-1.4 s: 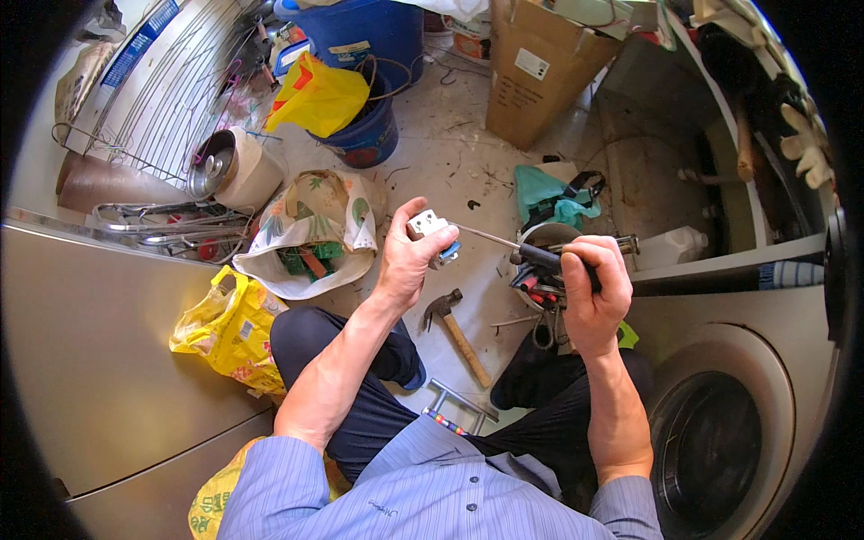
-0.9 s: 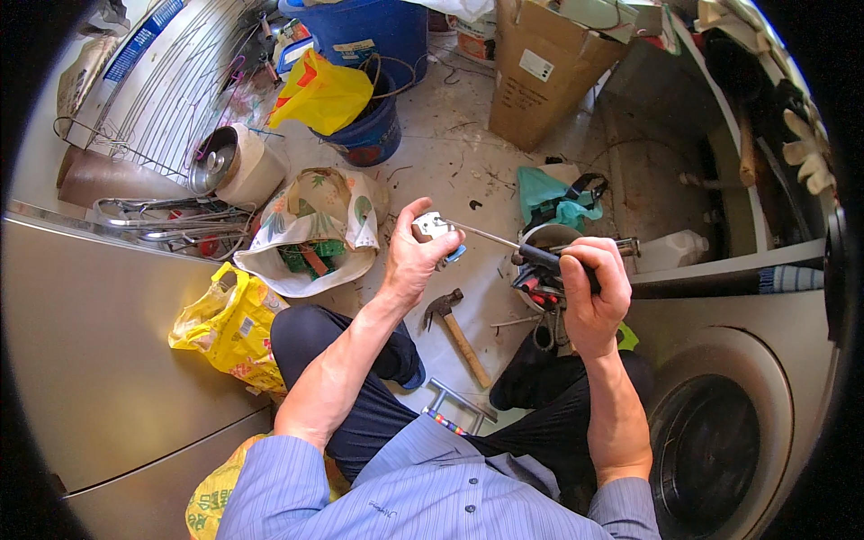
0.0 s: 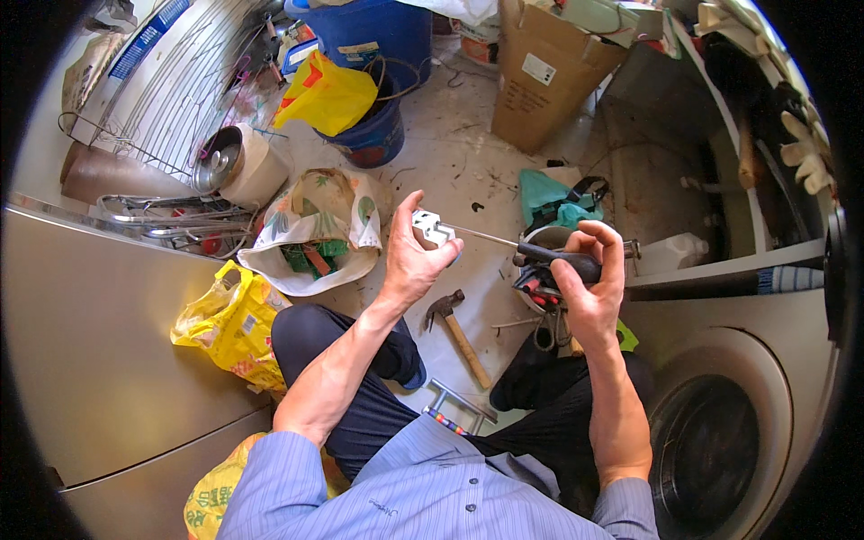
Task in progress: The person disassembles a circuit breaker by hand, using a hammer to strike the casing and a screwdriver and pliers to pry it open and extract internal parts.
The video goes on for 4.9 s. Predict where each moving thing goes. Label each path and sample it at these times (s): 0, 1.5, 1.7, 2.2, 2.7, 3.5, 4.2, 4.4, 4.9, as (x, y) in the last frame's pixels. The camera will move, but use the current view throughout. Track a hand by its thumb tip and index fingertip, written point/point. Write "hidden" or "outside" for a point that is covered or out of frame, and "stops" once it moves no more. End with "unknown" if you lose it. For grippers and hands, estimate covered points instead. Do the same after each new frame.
white circuit breaker: (431, 229) (430, 226) (429, 226) (430, 226) (429, 224) (434, 223) (453, 236) (453, 240) (435, 236)
black-handled screwdriver: (524, 248) (525, 240) (523, 239) (530, 236) (536, 237) (533, 234) (532, 236) (529, 236) (557, 230)
left hand: (455, 242)/(418, 194) (459, 240)/(415, 194) (460, 241)/(413, 194) (470, 241)/(411, 189) (473, 243)/(401, 182) (460, 238)/(409, 183) (430, 212)/(438, 197) (444, 217)/(444, 208) (410, 204)/(437, 217)
right hand: (563, 255)/(581, 223) (562, 244)/(573, 214) (561, 249)/(577, 213) (577, 240)/(577, 214) (594, 234)/(603, 199) (593, 233)/(598, 205) (573, 239)/(585, 206) (564, 242)/(569, 220) (605, 224)/(605, 219)

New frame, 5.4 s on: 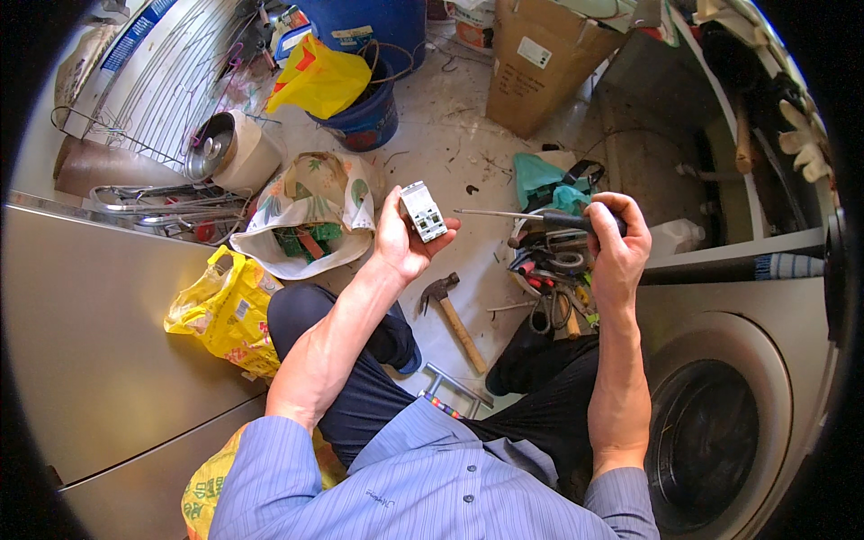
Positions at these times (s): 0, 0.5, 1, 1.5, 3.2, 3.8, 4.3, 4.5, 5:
white circuit breaker: (423, 212) (429, 212) (420, 209) (433, 209) (461, 227) (466, 228) (465, 225) (462, 232) (464, 234)
black-handled screwdriver: (544, 217) (539, 222) (531, 212) (475, 273) (473, 276) (485, 268) (483, 272) (475, 286) (471, 303)
left hand: (394, 187)/(428, 198) (398, 184)/(433, 195) (397, 182)/(435, 203) (407, 183)/(431, 194) (434, 197)/(455, 194) (447, 206)/(458, 190) (456, 248)/(456, 185) (457, 255)/(454, 196) (452, 255)/(460, 194)
right hand: (595, 206)/(593, 202) (586, 208)/(584, 206) (567, 210)/(567, 209) (481, 253)/(485, 245) (489, 250)/(492, 245) (492, 246)/(502, 247) (498, 250)/(502, 242) (498, 249)/(495, 249) (494, 255)/(493, 256)

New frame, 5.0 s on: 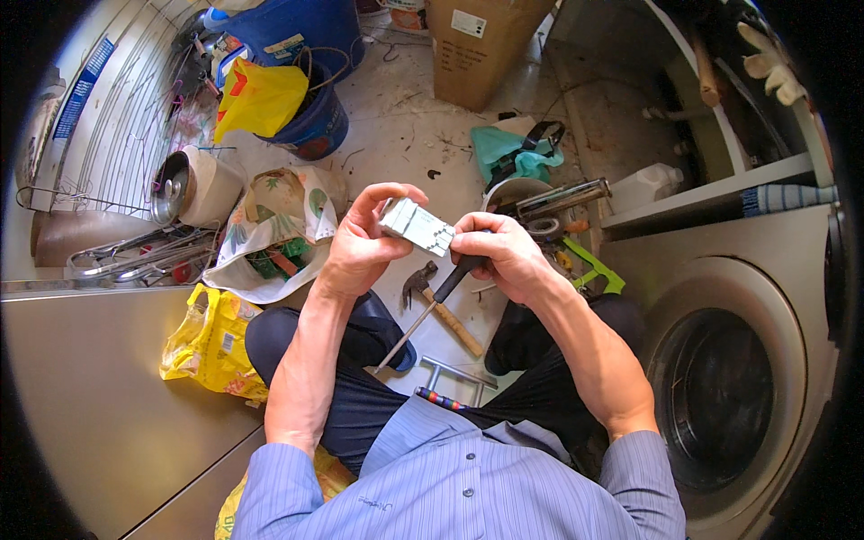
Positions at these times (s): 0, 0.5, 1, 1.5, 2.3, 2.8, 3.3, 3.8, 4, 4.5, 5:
black-handled screwdriver: (440, 296) (438, 291) (432, 291) (433, 276) (434, 268) (436, 275) (439, 278) (458, 255) (456, 255) (430, 295) (432, 284)
left hand: (409, 251)/(404, 188) (417, 239)/(411, 187) (409, 237)/(403, 184) (404, 243)/(406, 192) (408, 240)/(406, 187) (405, 247)/(411, 190) (402, 242)/(412, 193) (401, 242)/(406, 187) (403, 235)/(409, 181) (405, 229)/(419, 191) (402, 221)/(425, 195)
right hand: (454, 241)/(454, 242) (456, 240)/(455, 240) (448, 247)/(452, 246) (443, 258)/(451, 249) (438, 260)/(451, 247) (437, 268)/(448, 250) (436, 270)/(451, 252) (432, 266)/(439, 235) stops

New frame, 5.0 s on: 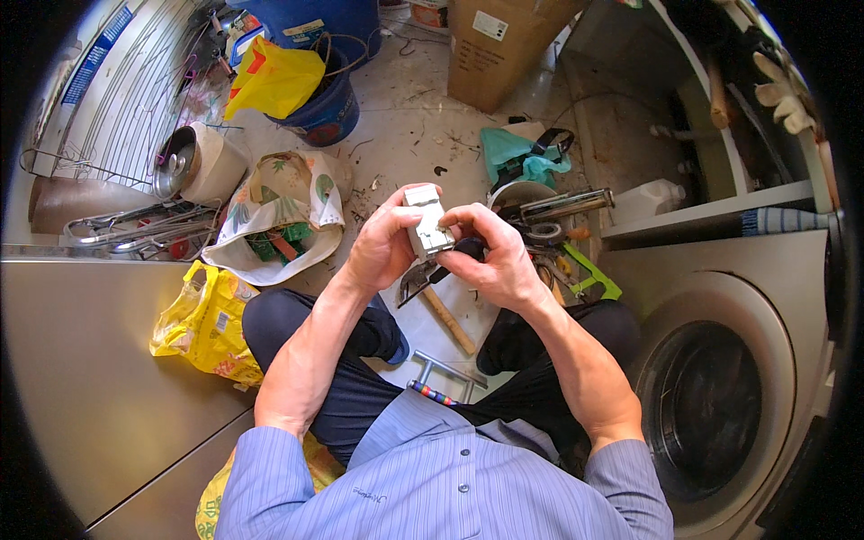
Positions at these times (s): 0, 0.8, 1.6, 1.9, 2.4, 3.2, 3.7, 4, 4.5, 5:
white circuit breaker: (428, 221) (425, 219) (416, 215) (412, 214) (425, 211) (387, 196) (410, 238) (415, 246) (417, 229) (379, 235)
wooden-handled claw hammer: (439, 306) (439, 306) (439, 306) (439, 306) (439, 306) (439, 306) (427, 296) (431, 303) (446, 302) (426, 168)
left hand: (413, 211)/(436, 187) (409, 211)/(426, 181) (416, 234)/(417, 177) (412, 230)/(417, 175) (404, 195)/(423, 176) (368, 171)/(384, 163) (412, 237)/(395, 215) (421, 251)/(406, 228) (410, 235)/(410, 210) (361, 183)/(361, 144)
right hand: (443, 260)/(445, 223) (440, 256)/(449, 215) (436, 259)/(448, 220) (433, 259)/(445, 222) (445, 249)/(457, 219) (520, 190)/(532, 183) (444, 330)/(450, 320) (450, 331)/(453, 324) (459, 336)/(465, 328) (445, 222)/(451, 215)

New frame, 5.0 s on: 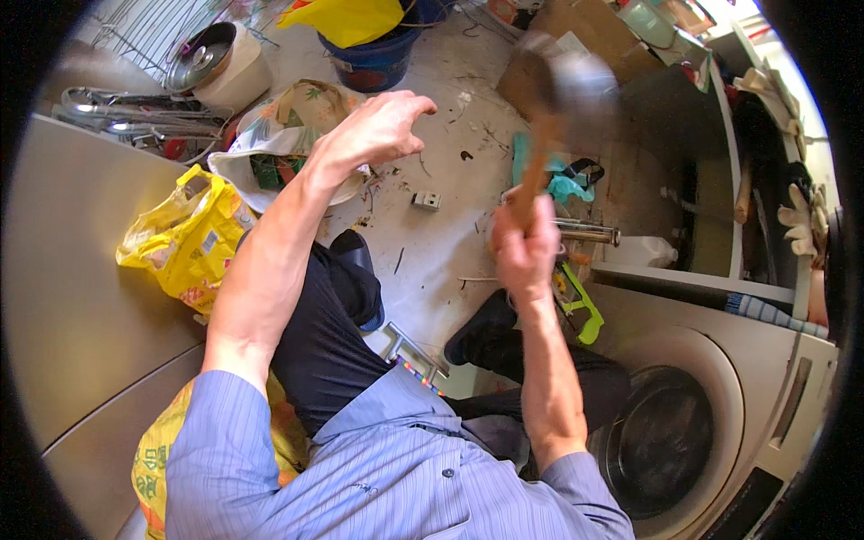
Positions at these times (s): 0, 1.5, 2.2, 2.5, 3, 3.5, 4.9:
white circuit breaker: (427, 201) (467, 140) (448, 176) (436, 207) (427, 229) (431, 229) (450, 229)
wooden-handled claw hammer: (536, 162) (564, 227) (554, 226) (544, 222) (473, 255) (533, 210) (480, 265)
left hand: (418, 142)/(429, 105) (464, 160)/(452, 134) (448, 191)/(445, 165) (432, 219)/(428, 197) (420, 235)/(420, 218) (421, 234)/(424, 220) (439, 235)/(440, 225)
right hand: (498, 213)/(505, 208) (538, 265)/(538, 268) (529, 266)/(531, 266) (512, 255)/(515, 254) (466, 286)/(474, 285) (486, 236)/(494, 235) (472, 283)/(475, 283)

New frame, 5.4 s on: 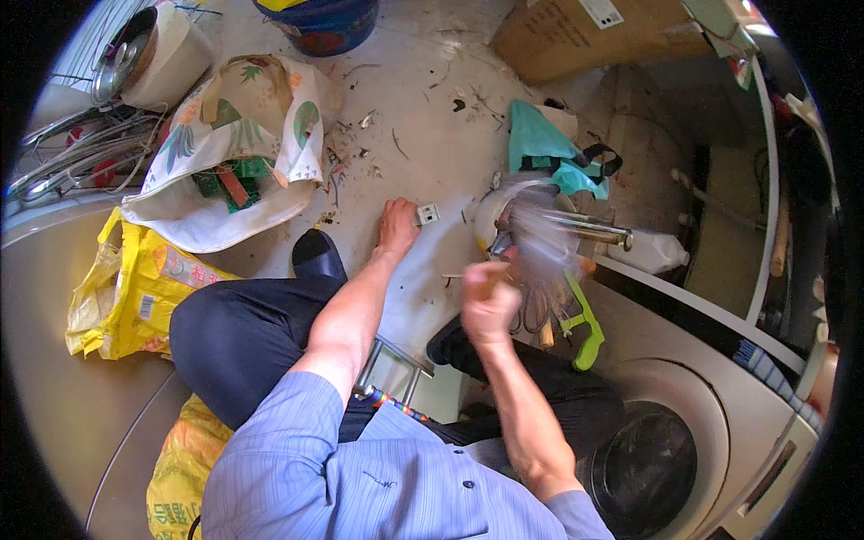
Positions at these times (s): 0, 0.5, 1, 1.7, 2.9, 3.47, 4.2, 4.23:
white circuit breaker: (427, 215) (419, 213) (418, 212) (413, 213) (420, 198) stops
wooden-handled claw hammer: (517, 263) (628, 294) (496, 264) (466, 269) (471, 224) (459, 233) (471, 261) (471, 260)
left hand: (412, 223)/(413, 209) (407, 221)/(409, 211) (404, 213)/(412, 200) (419, 230)/(400, 197) (418, 217)/(420, 189) (419, 206)/(415, 181) stops
right hand: (479, 274)/(483, 274) (528, 248)/(531, 246) (474, 286)/(480, 288) (449, 287)/(454, 291) (461, 256)/(469, 250) (449, 263)/(457, 265) (451, 284)/(455, 283) (451, 284)/(455, 283)

